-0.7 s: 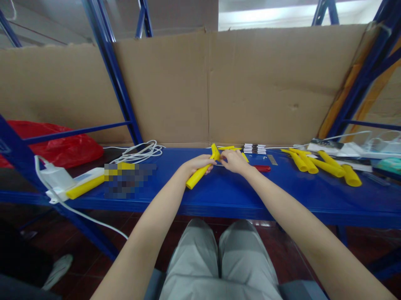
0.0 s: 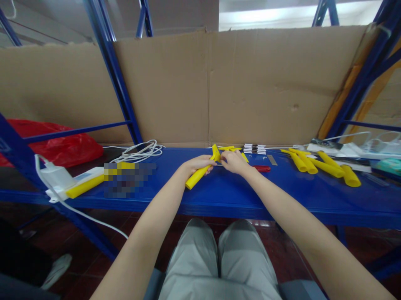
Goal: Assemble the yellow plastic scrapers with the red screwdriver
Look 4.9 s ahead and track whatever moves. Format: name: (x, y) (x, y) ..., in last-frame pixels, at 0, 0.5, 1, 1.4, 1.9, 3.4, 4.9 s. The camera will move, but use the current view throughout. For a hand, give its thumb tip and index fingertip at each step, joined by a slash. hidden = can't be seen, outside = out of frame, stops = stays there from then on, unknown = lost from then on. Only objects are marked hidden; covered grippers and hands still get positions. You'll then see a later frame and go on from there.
right hand: (221, 160)/(221, 161) (221, 160)/(221, 161) (222, 161)/(222, 162) (223, 162)/(221, 162) (223, 161)/(220, 161) (269, 160)/(269, 161) (271, 158)/(267, 159)

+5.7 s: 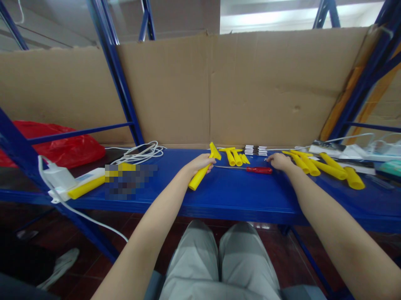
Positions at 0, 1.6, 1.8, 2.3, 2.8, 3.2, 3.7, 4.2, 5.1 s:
yellow plastic scraper: (204, 169) (249, 158) (239, 153) (213, 146) (219, 161) (219, 161) (218, 161) (218, 160) (205, 156)
left hand: (215, 163)/(216, 160) (252, 149)/(254, 149) (245, 145)/(247, 145) (213, 149)/(216, 142) (225, 162)/(232, 156) (226, 162)/(232, 157) (225, 162)/(234, 156) (225, 162)/(233, 156) (213, 147)/(208, 138)
right hand: (272, 162)/(265, 161) (270, 158)/(263, 158) (267, 159)/(260, 159) (259, 160)/(253, 163) (251, 154)/(246, 155) (242, 158)/(238, 157) (241, 157)/(242, 161) (241, 157)/(241, 161) (250, 172)/(251, 171)

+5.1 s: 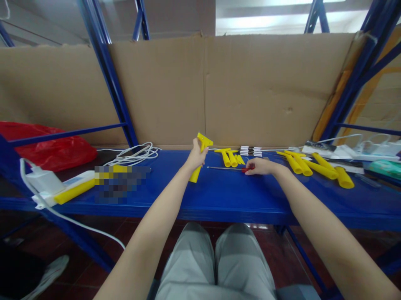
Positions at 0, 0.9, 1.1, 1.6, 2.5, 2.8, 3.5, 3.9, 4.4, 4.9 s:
yellow plastic scraper: (200, 157) (200, 170) (200, 170) (201, 171) (201, 171) stops
red-handled screwdriver: (242, 170) (246, 160) (245, 160) (244, 158) (243, 157) stops
left hand: (208, 147)/(203, 139) (211, 163)/(209, 154) (211, 164)/(209, 155) (210, 162)/(207, 154) (210, 162)/(205, 152) (210, 162)/(206, 153) (210, 162)/(206, 153) (210, 162)/(206, 153) (210, 162)/(206, 154) (207, 162)/(203, 152)
right hand: (245, 173)/(246, 172) (250, 163)/(251, 164) (250, 163)/(251, 163) (249, 161)/(250, 160) (249, 160)/(250, 159) (249, 160)/(249, 159) (248, 159)/(249, 158) (249, 159)/(249, 158) (249, 159)/(249, 159) (246, 159)/(245, 155)

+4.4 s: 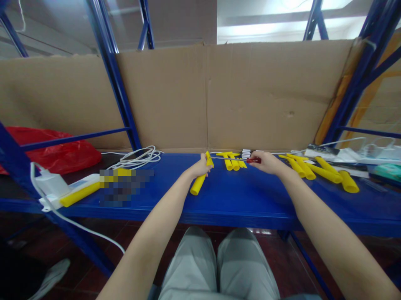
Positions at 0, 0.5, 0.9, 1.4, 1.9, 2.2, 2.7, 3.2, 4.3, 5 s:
right hand: (251, 162)/(251, 162) (248, 163)/(247, 159) (245, 161)/(246, 163) (245, 160)/(245, 160) (244, 159)/(244, 158) (243, 160)/(244, 158) (241, 167)/(243, 171) (242, 163)/(244, 163) (241, 165)/(245, 168) (242, 168)/(245, 168)

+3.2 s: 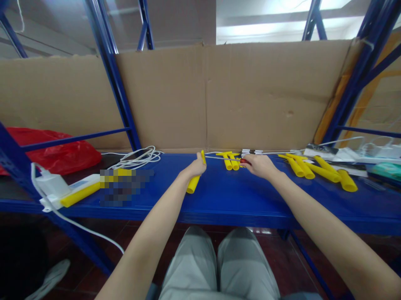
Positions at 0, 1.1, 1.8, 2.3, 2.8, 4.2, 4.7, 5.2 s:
right hand: (241, 163)/(243, 162) (241, 165)/(244, 168) (241, 168)/(245, 168) (241, 167)/(245, 166) (241, 166)/(245, 165) (240, 169)/(244, 170) stops

